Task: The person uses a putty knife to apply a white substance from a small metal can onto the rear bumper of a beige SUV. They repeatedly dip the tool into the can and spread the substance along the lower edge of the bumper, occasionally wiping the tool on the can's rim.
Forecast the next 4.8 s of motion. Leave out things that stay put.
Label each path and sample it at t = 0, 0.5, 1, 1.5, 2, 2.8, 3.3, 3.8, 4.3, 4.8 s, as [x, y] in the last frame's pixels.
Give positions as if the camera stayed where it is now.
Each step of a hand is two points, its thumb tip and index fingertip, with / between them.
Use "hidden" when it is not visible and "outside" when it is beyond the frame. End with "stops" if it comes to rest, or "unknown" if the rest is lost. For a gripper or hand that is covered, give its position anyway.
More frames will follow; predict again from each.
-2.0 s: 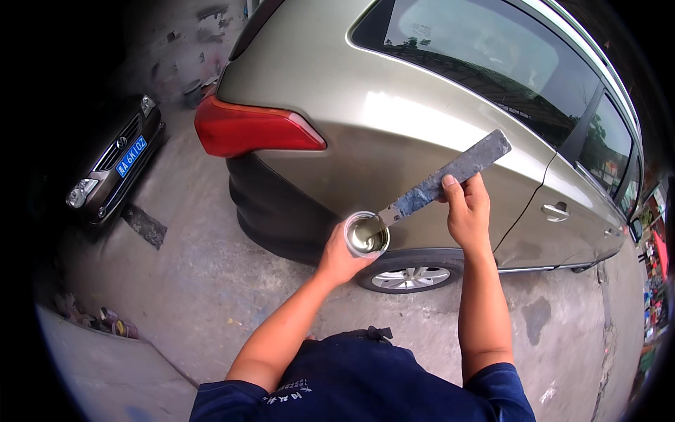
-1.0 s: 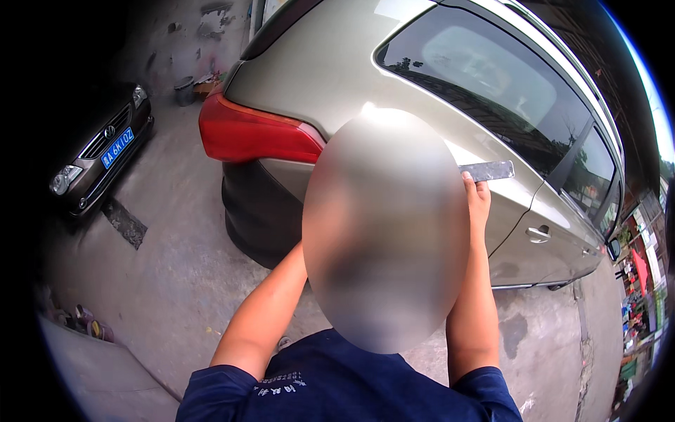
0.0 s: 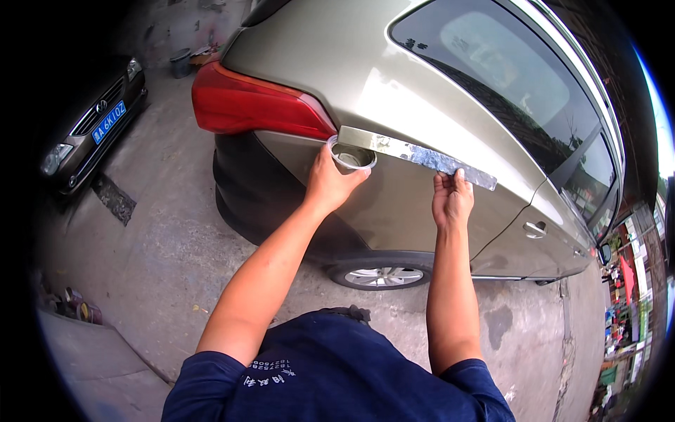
clear plastic paint mixing cup: [352, 154] [352, 154] [351, 158] [349, 166] [351, 176] [354, 166] [355, 160] stops
long paint-stained metal spatula: [419, 156] [420, 155] [422, 159] [431, 159] [437, 150] [421, 151] stops
left hand: [366, 169]/[338, 141] [365, 170]/[337, 141] [364, 173]/[338, 143] [356, 186]/[337, 151] [362, 195]/[341, 162] unknown
right hand: [462, 169]/[457, 170] [462, 170]/[457, 172] [469, 173]/[463, 175] [477, 158]/[473, 154] [456, 141]/[451, 143] [465, 158]/[460, 162] [467, 162]/[461, 168] [468, 172]/[462, 175] stops

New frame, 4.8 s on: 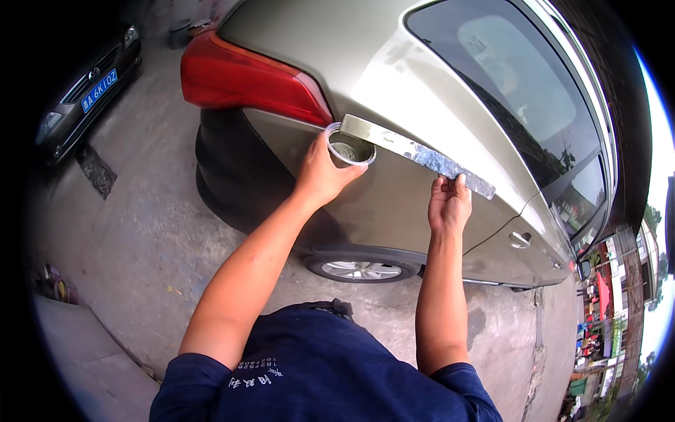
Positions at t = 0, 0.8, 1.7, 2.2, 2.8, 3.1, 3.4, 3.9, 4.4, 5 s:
clear plastic paint mixing cup: [350, 147] [312, 198] [301, 202] [328, 265] [343, 325] [340, 342] [332, 344] [328, 336] [335, 349] [337, 340]
long paint-stained metal spatula: [420, 154] [392, 190] [377, 198] [374, 219] [367, 241] [360, 276] [351, 295] [345, 301] [335, 308] [346, 293]
left hand: [362, 165]/[336, 129] [322, 216]/[303, 186] [311, 219]/[291, 189] [328, 280]/[335, 247] [336, 343]/[352, 312] [336, 361]/[351, 332] [324, 357]/[343, 333] [323, 349]/[336, 326] [328, 356]/[344, 335] [331, 354]/[344, 327]
right hand: [464, 175]/[458, 179] [437, 192]/[436, 185] [418, 202]/[416, 197] [362, 232]/[371, 225] [363, 365]/[361, 366] [295, 409]/[295, 410] [280, 401]/[280, 400] [279, 378]/[278, 378] [261, 391]/[258, 389] [317, 379]/[320, 379]

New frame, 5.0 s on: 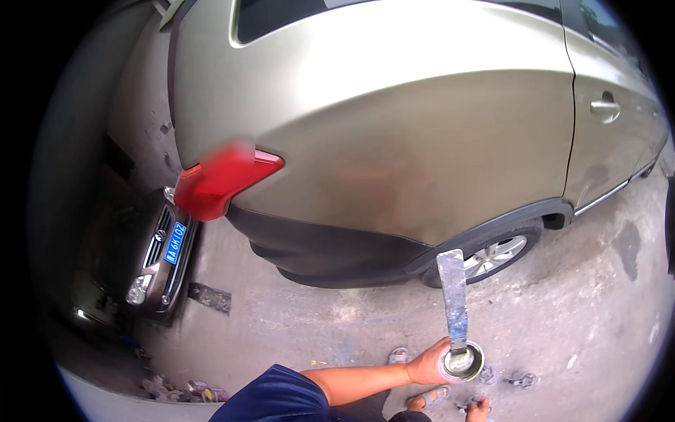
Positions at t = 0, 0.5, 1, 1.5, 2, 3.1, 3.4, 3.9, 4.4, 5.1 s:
clear plastic paint mixing cup: [461, 361] [407, 307] [321, 204] [305, 171] [303, 169] [467, 353] [474, 354] [489, 354] [499, 352] [486, 348]
long paint-stained metal spatula: [455, 302] [398, 209] [367, 112] [380, 111] [381, 113] [424, 281] [449, 311] [481, 328] [477, 317] [470, 268]
paint can with grey pouring lid: [522, 379] [522, 379] [522, 379] [522, 379] [522, 379] [522, 379] [522, 379] [530, 376] [526, 403] outside
left hand: [457, 379]/[465, 342] [401, 328]/[411, 279] [341, 218]/[311, 188] [325, 181]/[293, 164] [322, 179]/[289, 164] [464, 364]/[481, 326] [475, 366]/[490, 338] [489, 367]/[496, 338] [499, 365]/[511, 331] [479, 371]/[494, 337]
right hand: [471, 401]/[474, 400] [387, 236]/[402, 226] [361, 116]/[372, 124] [414, 83]/[421, 90] [419, 92]/[423, 98] [510, 390]/[510, 388] [491, 407]/[490, 408] [520, 379]/[514, 383] [512, 412]/[509, 418] outside

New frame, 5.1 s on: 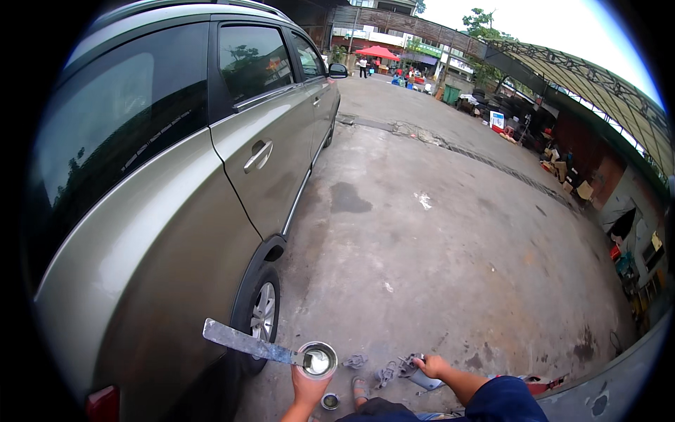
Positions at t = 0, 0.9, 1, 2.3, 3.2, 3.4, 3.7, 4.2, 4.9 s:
clear plastic paint mixing cup: [315, 361] [316, 362] [320, 361] hidden [344, 362] [345, 363] [346, 363] [347, 364] [358, 354]
long paint-stained metal spatula: [254, 345] [244, 324] [253, 319] hidden [295, 301] [295, 302] [296, 302] [295, 308] [301, 331]
paint can with grey pouring lid: [422, 372] [387, 339] [371, 349] [346, 365] [341, 373] [345, 372] [342, 375] [353, 367] [405, 327]
right hand: [414, 362]/[425, 364] [426, 331]/[443, 305] [415, 339]/[431, 310] [390, 343]/[403, 323] [388, 355]/[403, 329] [398, 345]/[406, 329] [389, 365]/[409, 329] [399, 353]/[420, 320] [441, 294]/[436, 309]

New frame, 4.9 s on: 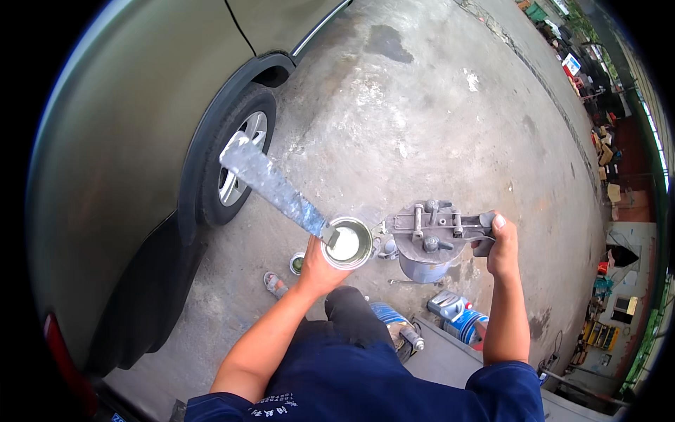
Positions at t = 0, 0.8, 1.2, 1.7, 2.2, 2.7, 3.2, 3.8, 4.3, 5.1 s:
clear plastic paint mixing cup: [346, 244] [300, 221] [309, 227] [300, 250] [243, 304] [231, 322] [236, 313] [243, 302] [254, 297] [261, 298]
long paint-stained metal spatula: [276, 190] [265, 219] [249, 226] [183, 266] [153, 339] [167, 371] [155, 383] [220, 388] [251, 398] [250, 334]
paint can with grey pouring lid: [429, 241] [392, 200] [382, 208] stops
left hand: [356, 259]/[340, 230] [318, 227]/[287, 210] [327, 236]/[302, 212] [327, 263]/[292, 229] [270, 310]/[225, 290] [262, 326]/[216, 304] [290, 312]/[254, 276] [270, 311]/[222, 288] [281, 313]/[233, 280] [287, 318]/[242, 280]
right hand: [495, 216]/[475, 228] [394, 209]/[390, 210] [387, 225]/[387, 224] [583, 375]/[566, 394] unknown

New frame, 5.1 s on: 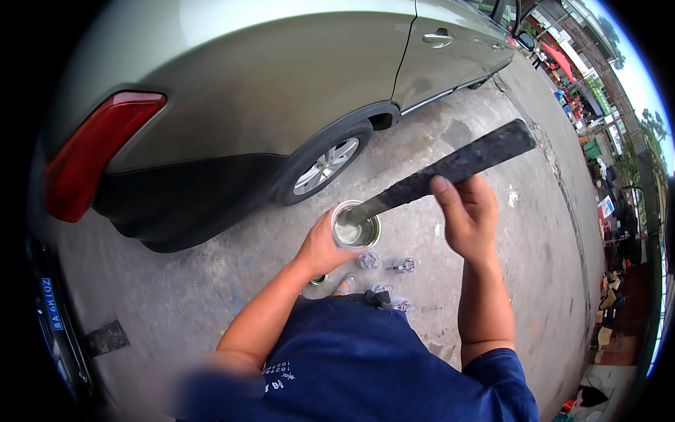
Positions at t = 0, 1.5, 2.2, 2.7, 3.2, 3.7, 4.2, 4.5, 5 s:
long paint-stained metal spatula: [443, 172] [461, 174] [439, 171] [462, 195] [449, 171] [458, 206] [460, 177] [469, 181] [398, 208]
left hand: [362, 251]/[352, 209] [366, 249]/[362, 205] [370, 251]/[371, 207] [364, 255]/[365, 210] [366, 254]/[365, 208] [363, 245]/[359, 203] [369, 249]/[365, 206] [371, 248]/[366, 205] [376, 246]/[364, 203]
right hand: [426, 194]/[428, 189] [441, 193]/[440, 189] [424, 199]/[423, 191] [440, 205]/[438, 198] [436, 186]/[434, 180] [441, 210]/[441, 206] [440, 195]/[440, 190] [440, 202]/[442, 190] [399, 217]/[407, 210]

